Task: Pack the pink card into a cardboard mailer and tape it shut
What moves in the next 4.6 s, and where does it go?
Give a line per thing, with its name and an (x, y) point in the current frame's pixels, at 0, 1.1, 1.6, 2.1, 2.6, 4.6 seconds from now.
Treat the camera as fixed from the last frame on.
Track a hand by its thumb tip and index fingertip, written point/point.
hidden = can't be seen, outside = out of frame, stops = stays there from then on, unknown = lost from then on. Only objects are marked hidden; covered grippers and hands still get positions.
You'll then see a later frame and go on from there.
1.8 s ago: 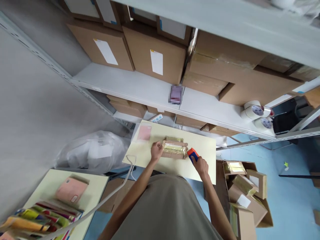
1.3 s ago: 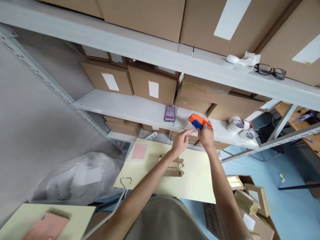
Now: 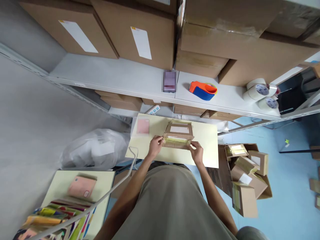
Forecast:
small cardboard mailer box: (178, 135) (182, 138) (181, 136) (181, 137) (179, 137) (190, 139)
left hand: (163, 140)/(165, 139) (165, 141)/(166, 135) (167, 140)/(165, 135) (176, 142)/(179, 139) (170, 143)/(169, 135) unknown
right hand: (188, 144)/(189, 143) (192, 148)/(192, 146) (199, 145)/(196, 142) (189, 141)/(187, 133) (188, 141)/(190, 130) (147, 133)/(148, 131)

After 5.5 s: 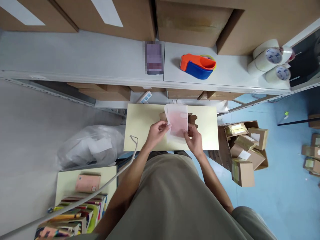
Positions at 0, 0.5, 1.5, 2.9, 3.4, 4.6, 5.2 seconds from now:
small cardboard mailer box: (190, 122) (190, 122) (178, 122) (179, 124) (178, 126) (180, 130) (179, 128)
left hand: (171, 125)/(168, 127) (182, 123)/(183, 128) (162, 121)/(161, 119) (173, 125)/(169, 115) (165, 128)/(170, 123) (171, 121)/(170, 118) (164, 98)/(168, 87)
right hand: (183, 130)/(183, 125) (189, 122)/(183, 119) (198, 122)/(197, 119) (190, 124)/(194, 116) (190, 127)/(187, 121) (195, 111)/(196, 106) (188, 78)/(195, 72)

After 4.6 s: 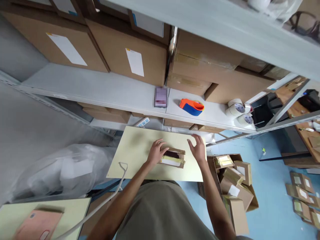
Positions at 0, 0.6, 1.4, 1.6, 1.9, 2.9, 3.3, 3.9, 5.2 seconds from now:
orange and blue tape dispenser: (192, 107) (190, 108) (163, 165) (159, 172) (159, 173) (163, 152) (161, 152) (163, 153) (184, 162)
left hand: (167, 147)/(166, 144) (167, 127)/(172, 119) (142, 157)/(147, 154) (141, 161)/(144, 162) (141, 160)/(145, 163) (159, 152)/(159, 154) (160, 158)/(156, 148) (164, 158)/(166, 149) (163, 154)/(161, 153)
right hand: (189, 140)/(190, 136) (185, 114)/(190, 110) (158, 173)/(165, 164) (154, 180)/(162, 170) (154, 176)/(164, 172) (156, 152)/(168, 155) (153, 152)/(166, 154) (154, 154)/(168, 154) (184, 161)/(188, 160)

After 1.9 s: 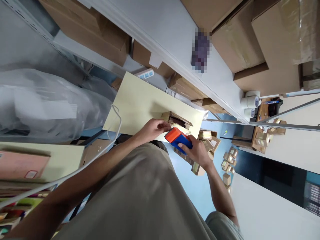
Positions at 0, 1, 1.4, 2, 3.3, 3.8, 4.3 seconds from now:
orange and blue tape dispenser: (179, 140) (184, 123) (182, 122) (183, 123) (188, 133) (195, 137) (194, 136)
left hand: (174, 128)/(170, 129) (165, 117)/(164, 119) (165, 123)/(160, 112) (172, 125)/(175, 117) (171, 121)/(167, 119) stops
right hand: (179, 144)/(185, 141) (179, 121)/(191, 127) (176, 120)/(188, 125) (177, 122)/(188, 125) (192, 133)/(192, 132) (197, 138)/(199, 138) (193, 137)/(194, 137)

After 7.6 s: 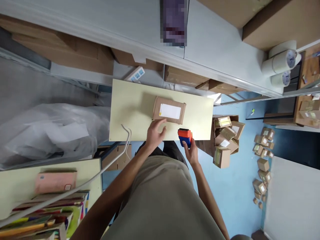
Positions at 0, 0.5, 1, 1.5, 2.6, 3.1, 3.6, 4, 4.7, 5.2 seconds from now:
small cardboard mailer box: (169, 110) (169, 110) (169, 110) (169, 110) (169, 110) (170, 108) (173, 108) (171, 105) (175, 108) (170, 117)
orange and blue tape dispenser: (185, 137) (189, 142) (195, 143) (202, 138) (192, 126) (192, 127) (184, 126) (185, 125) (194, 119) (177, 127)
left hand: (164, 126)/(167, 120) (182, 138)/(184, 136) (190, 139)/(189, 139) (178, 132)/(177, 132) (168, 121)/(165, 122) (176, 113)/(173, 115) (177, 116)/(165, 104) (181, 107)/(166, 104) (180, 120)/(174, 106) (184, 115)/(172, 105)
right hand: (184, 140)/(187, 138) (187, 149)/(190, 142) (196, 148)/(196, 140) (203, 142)/(204, 135) (190, 130)/(194, 126) (190, 131)/(192, 128) (185, 131)/(184, 127) (187, 130)/(184, 126) (196, 124)/(193, 120) (177, 130)/(173, 128)

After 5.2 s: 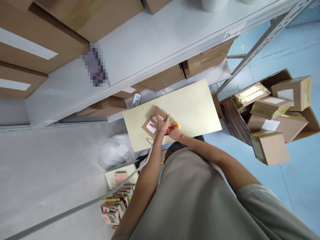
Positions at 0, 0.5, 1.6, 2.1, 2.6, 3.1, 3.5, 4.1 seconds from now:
small cardboard mailer box: (156, 123) (158, 124) (154, 124) (153, 123) (150, 124) (136, 134) (136, 134) (132, 133)
orange and blue tape dispenser: (173, 128) (189, 125) (193, 106) (171, 108) (169, 108) (150, 72) (136, 45) (139, 41)
left hand: (169, 116)/(155, 112) (170, 119)/(158, 113) (166, 130)/(163, 118) (165, 130)/(163, 118) (165, 127)/(162, 117) (131, 101)/(130, 91) (112, 99)/(113, 88) (138, 113)/(139, 114)
right hand: (172, 132)/(170, 131) (193, 127)/(189, 124) (193, 110)/(193, 104) (167, 112)/(169, 111) (164, 113)/(167, 113) (140, 89)/(146, 80) (125, 56)/(125, 45) (158, 115)/(163, 117)

